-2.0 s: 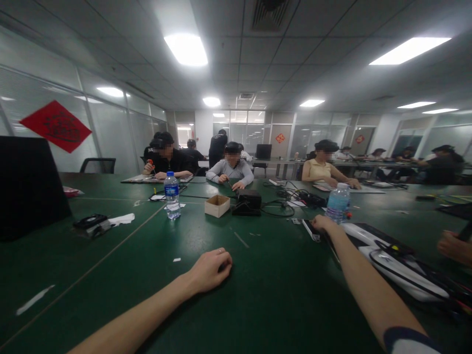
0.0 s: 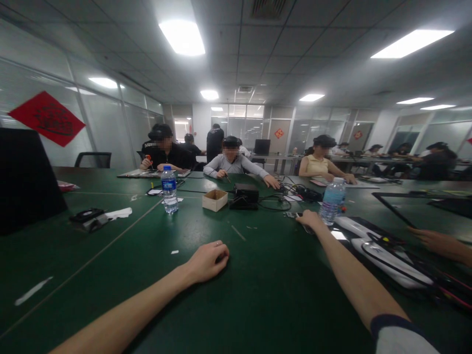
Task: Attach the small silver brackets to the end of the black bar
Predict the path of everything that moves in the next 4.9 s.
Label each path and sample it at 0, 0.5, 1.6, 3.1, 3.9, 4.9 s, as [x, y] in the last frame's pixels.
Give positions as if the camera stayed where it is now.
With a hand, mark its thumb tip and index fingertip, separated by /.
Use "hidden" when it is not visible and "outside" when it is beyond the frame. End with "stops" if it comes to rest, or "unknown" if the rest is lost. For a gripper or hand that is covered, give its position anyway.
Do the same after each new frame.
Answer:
black bar with silver frame: [307, 227] hidden [301, 213] [308, 222] [313, 221] [314, 219]
right hand: [297, 218]/[303, 218] [297, 218]/[304, 217] [302, 217]/[301, 210] [301, 214]/[301, 216] [307, 214]/[303, 216] unknown

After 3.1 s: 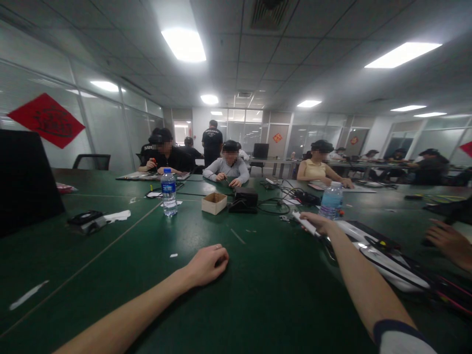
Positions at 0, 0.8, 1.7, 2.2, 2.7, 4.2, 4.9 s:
black bar with silver frame: [307, 224] [311, 223] [313, 222] [313, 221] [281, 229] [237, 283] [237, 283]

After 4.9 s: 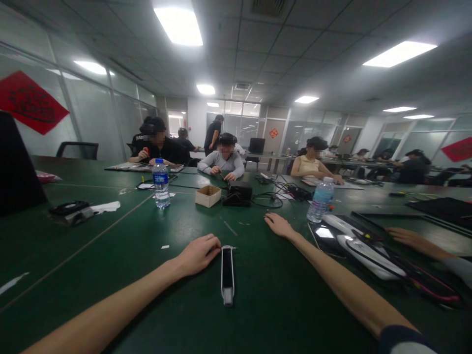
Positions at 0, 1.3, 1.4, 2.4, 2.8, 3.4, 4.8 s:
right hand: [266, 218]/[265, 215] [254, 224]/[254, 215] [261, 215]/[260, 207] [267, 228]/[263, 228] [265, 236]/[263, 237] unknown

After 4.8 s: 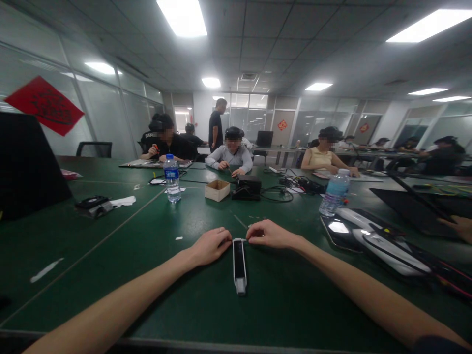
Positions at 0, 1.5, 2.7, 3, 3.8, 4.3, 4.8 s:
right hand: [249, 242]/[247, 242] [272, 230]/[268, 229] [263, 230]/[260, 229] [251, 241]/[248, 241] [250, 244]/[249, 241] [246, 246]/[244, 241] [275, 227]/[270, 225]

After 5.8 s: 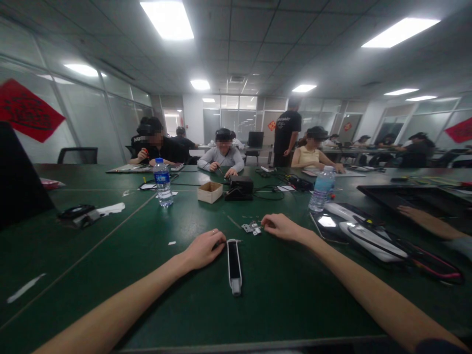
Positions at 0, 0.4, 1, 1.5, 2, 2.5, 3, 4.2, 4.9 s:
right hand: [266, 230]/[262, 229] [246, 242]/[240, 239] [243, 246]/[240, 242] [242, 245]/[239, 241] [248, 237]/[245, 230] [252, 232]/[249, 227] [253, 233]/[249, 225] [262, 227]/[259, 227] [265, 225]/[263, 228]

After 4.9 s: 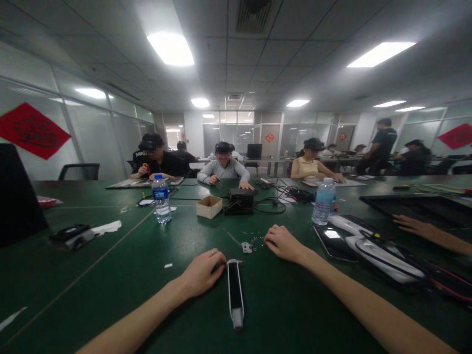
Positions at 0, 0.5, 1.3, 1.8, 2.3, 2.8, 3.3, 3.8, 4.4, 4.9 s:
right hand: [267, 241]/[266, 244] [265, 245]/[266, 247] [269, 254]/[271, 254] [252, 259]/[251, 259] [247, 265]/[242, 262] [242, 265]/[239, 262] [242, 266]/[241, 263] [243, 265]/[242, 263] [254, 249]/[251, 247] [262, 239]/[259, 238]

